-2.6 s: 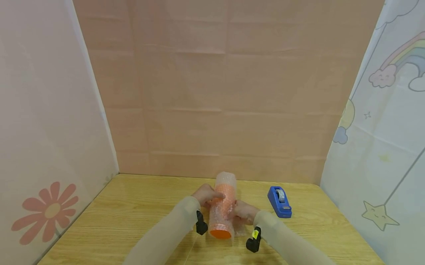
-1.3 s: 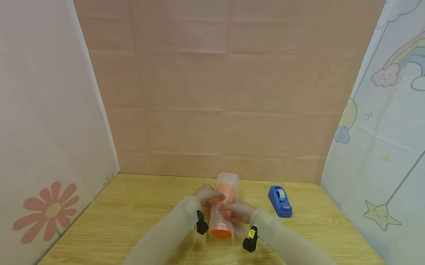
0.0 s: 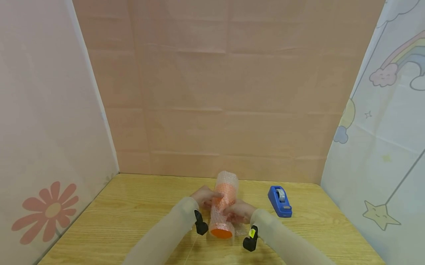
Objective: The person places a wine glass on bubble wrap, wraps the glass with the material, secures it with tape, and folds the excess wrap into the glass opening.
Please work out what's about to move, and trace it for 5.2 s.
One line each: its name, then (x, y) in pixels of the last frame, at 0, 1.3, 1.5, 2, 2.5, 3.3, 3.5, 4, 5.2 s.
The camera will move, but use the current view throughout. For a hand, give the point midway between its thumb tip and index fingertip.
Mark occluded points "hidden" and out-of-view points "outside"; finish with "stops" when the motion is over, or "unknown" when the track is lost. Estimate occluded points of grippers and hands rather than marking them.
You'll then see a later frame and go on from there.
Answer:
right hand: (225, 212) (228, 213) (228, 213) (232, 213) (239, 208) (235, 212) (232, 214) (233, 213) (228, 207)

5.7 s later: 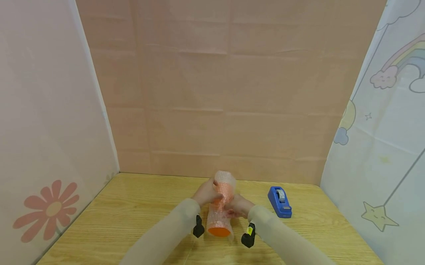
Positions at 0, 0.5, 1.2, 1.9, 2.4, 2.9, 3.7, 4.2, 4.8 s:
right hand: (227, 209) (227, 209) (234, 208) (235, 207) (236, 205) (234, 203) stops

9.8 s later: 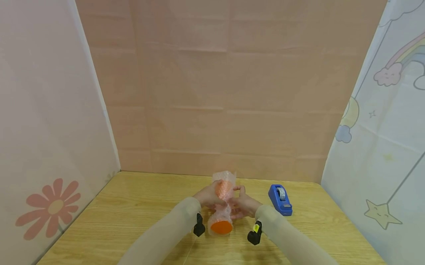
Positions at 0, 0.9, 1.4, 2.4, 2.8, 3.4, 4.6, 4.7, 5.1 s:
right hand: (233, 198) (233, 198) (238, 196) (296, 213) (294, 213) (295, 209) (294, 207) (293, 205) (290, 204)

